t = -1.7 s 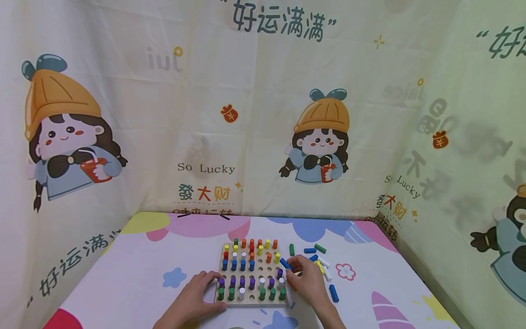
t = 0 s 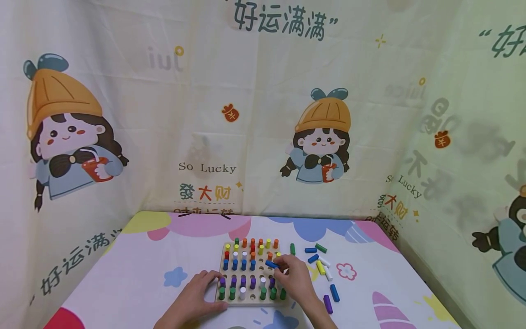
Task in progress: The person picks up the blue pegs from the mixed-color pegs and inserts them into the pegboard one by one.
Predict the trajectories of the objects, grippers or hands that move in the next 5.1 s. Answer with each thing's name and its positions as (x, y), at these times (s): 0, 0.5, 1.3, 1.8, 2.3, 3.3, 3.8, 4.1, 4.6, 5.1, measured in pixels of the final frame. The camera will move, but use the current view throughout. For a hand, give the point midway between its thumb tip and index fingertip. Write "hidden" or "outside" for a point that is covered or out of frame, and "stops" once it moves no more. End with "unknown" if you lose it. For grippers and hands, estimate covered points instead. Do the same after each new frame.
blue wooden peg: (272, 264) (269, 265) (264, 267) stops
right hand: (273, 270) (270, 270) (264, 270) (262, 266) (263, 266) (277, 276) (287, 280) (294, 282) (306, 285) (314, 287)

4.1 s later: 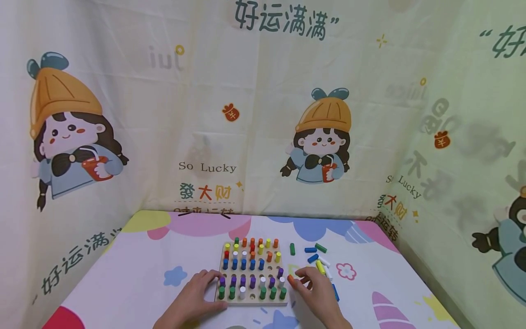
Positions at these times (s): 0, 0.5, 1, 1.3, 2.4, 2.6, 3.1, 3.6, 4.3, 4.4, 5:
blue wooden peg: (335, 292) hidden hidden hidden (333, 290) (334, 290) (334, 291) (334, 292) (334, 288) (333, 287) (328, 282)
right hand: (295, 282) (306, 285) (314, 287) (318, 287) (334, 295) (334, 297) (334, 299) (336, 300) (334, 295) (334, 294) (330, 290)

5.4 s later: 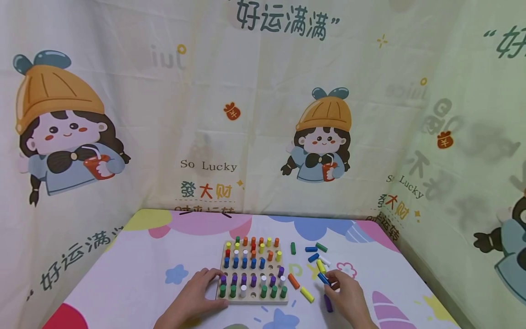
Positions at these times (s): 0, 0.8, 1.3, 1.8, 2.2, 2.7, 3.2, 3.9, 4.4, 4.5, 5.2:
blue wooden peg: (324, 279) (314, 274) (308, 272) (304, 269) (299, 268) (295, 267) (292, 266) (288, 263) (285, 262) (285, 261) (282, 260)
right hand: (326, 287) (316, 281) (310, 279) (306, 276) (301, 274) (296, 273) (292, 272) (288, 270) (286, 268) stops

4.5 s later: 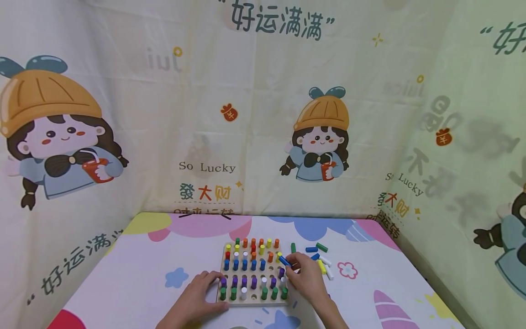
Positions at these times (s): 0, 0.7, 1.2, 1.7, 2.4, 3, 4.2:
blue wooden peg: (285, 261) (282, 260) (277, 260) (274, 262) (273, 266) stops
right hand: (285, 268) (282, 266) (279, 265) (275, 266) (273, 267) (271, 264) (289, 268)

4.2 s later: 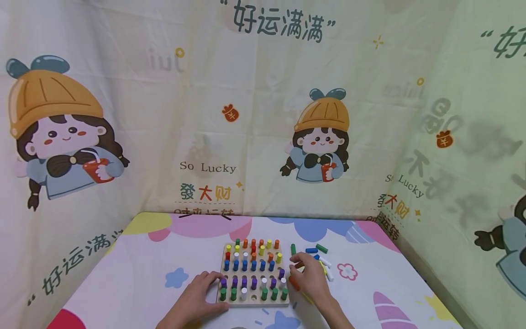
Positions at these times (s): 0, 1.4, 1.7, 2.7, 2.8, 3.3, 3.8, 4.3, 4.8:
right hand: (290, 268) (310, 270) (310, 267) (311, 264) stops

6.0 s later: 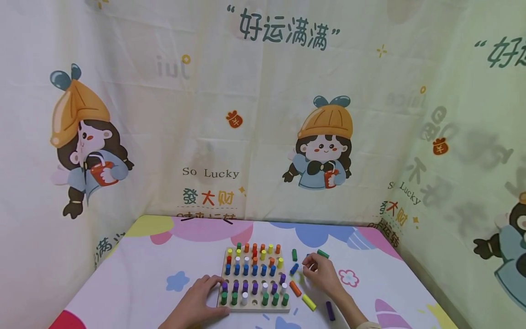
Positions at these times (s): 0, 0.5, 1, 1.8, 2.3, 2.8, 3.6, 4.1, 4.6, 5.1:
blue wooden peg: (294, 269) (293, 279) (293, 278) (293, 276) (290, 274) (284, 272) stops
right hand: (304, 272) (298, 272) (296, 283) (296, 283) (291, 281) (287, 277) (283, 273) (297, 272) (306, 269) (311, 265)

